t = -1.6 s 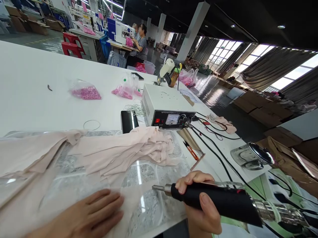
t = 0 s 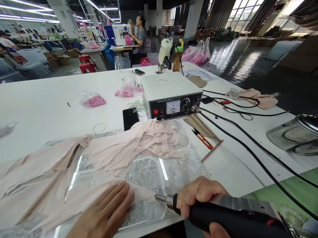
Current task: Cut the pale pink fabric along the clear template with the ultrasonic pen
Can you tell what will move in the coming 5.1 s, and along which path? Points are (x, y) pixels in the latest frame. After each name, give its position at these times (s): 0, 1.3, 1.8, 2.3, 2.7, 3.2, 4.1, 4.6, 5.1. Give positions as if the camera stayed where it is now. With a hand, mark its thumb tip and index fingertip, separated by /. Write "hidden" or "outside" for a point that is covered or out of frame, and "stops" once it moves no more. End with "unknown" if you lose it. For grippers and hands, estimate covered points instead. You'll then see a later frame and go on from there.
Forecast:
black ultrasonic pen with metal tip: (229, 219) (227, 227) (216, 219) (222, 226) (224, 229) (224, 226) (219, 221) (194, 209) (187, 204)
left hand: (121, 213)/(135, 195) (146, 223)/(152, 197) (147, 225)/(152, 199) (147, 224)/(150, 197) (147, 222)/(151, 195) (145, 222)/(151, 198) (150, 221)/(152, 197) (151, 221)/(152, 197) (149, 223)/(152, 199)
right hand: (216, 223)/(203, 201) (217, 224)/(204, 216) (213, 226)/(196, 206) (213, 223)/(196, 213) (216, 221)/(201, 211) (217, 230)/(200, 210) (209, 231)/(194, 204) (182, 217)/(174, 197) (170, 207)/(166, 190)

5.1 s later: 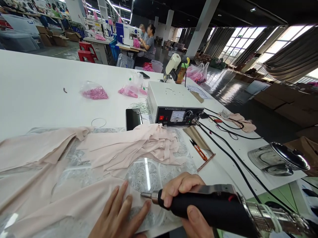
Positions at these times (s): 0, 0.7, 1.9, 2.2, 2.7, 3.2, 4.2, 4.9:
black ultrasonic pen with metal tip: (206, 207) (195, 202) (180, 193) (176, 190) (208, 199) outside outside outside
pale pink fabric piece: (82, 200) (82, 200) (82, 200) (82, 200) (82, 200) (110, 206) (120, 200) (124, 202)
left hand: (144, 231)/(151, 204) (149, 234)/(152, 203) (146, 231)/(151, 203) (148, 229)/(151, 204) (140, 229)/(147, 206) (136, 188)/(135, 189) (149, 186)/(147, 195) (145, 186)/(149, 196)
right hand: (190, 210)/(182, 194) (179, 202)/(173, 189) (163, 190)/(160, 178) (161, 188)/(159, 176) (194, 191)/(187, 179) outside/(230, 218) outside/(233, 235) outside/(223, 227)

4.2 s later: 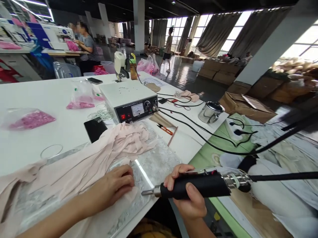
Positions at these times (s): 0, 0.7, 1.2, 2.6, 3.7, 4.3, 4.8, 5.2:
black ultrasonic pen with metal tip: (196, 186) (189, 186) (189, 189) (192, 192) (191, 193) (191, 193) (191, 193) (187, 193)
left hand: (129, 182)/(131, 190) (126, 184)/(132, 189) (128, 191)/(138, 194) (127, 192)/(138, 198) (125, 191)/(138, 198) (125, 193)/(140, 198) (126, 193)/(137, 198) (125, 193)/(136, 198)
right hand: (190, 184)/(182, 174) (182, 184)/(175, 173) (184, 188)/(177, 176) (184, 191)/(177, 179) (183, 192)/(175, 181) (184, 192)/(175, 180) (183, 193)/(176, 179) (177, 194)/(171, 181)

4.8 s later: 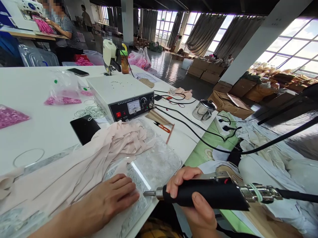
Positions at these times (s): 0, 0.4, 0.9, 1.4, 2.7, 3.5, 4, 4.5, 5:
black ultrasonic pen with metal tip: (205, 194) (201, 194) (204, 198) (206, 201) (199, 197) (191, 192) (201, 198) (193, 197) (185, 195)
left hand: (129, 198)/(140, 201) (128, 198)/(140, 201) (128, 198)/(140, 202) (129, 198)/(145, 202) (122, 195)/(136, 199) (123, 197)/(137, 198) (116, 193)/(132, 192) (122, 195)/(130, 196) (121, 196)/(130, 196)
right hand: (197, 194)/(187, 180) (190, 196)/(182, 183) (191, 199)/(182, 186) (191, 201)/(183, 187) (185, 198)/(177, 185) (176, 193)/(172, 182) (183, 198)/(176, 186) unknown

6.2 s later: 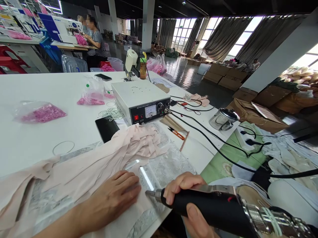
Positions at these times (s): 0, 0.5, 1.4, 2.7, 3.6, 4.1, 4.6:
black ultrasonic pen with metal tip: (208, 208) (195, 197) hidden outside (211, 220) (213, 224) (211, 226)
pale pink fabric piece: (127, 216) (127, 216) (139, 225) (138, 221) stops
left hand: (138, 194)/(144, 193) (138, 193)/(145, 192) (136, 218)/(149, 214) (134, 210)/(147, 205) (139, 212)/(149, 208) (141, 210)/(148, 208) (146, 188)/(152, 179)
right hand: (190, 204)/(183, 191) (178, 192)/(174, 182) unknown

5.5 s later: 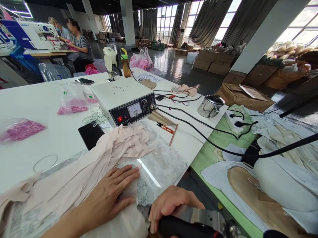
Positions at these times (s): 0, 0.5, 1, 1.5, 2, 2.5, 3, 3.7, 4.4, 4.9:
black ultrasonic pen with metal tip: (186, 225) (182, 227) (148, 216) (148, 218) (177, 221) (179, 211) (178, 207) (178, 193) (179, 183) (176, 180)
left hand: (133, 196)/(139, 174) (135, 202)/(137, 182) (136, 194)/(136, 178) (133, 197)/(137, 181) (135, 202)/(138, 182) (136, 202)/(138, 183) stops
right hand: outside/(164, 216) outside (177, 208)/(158, 213) (194, 208)/(177, 216) (178, 226)/(164, 211) (171, 214)/(160, 204) (165, 207)/(160, 196) unknown

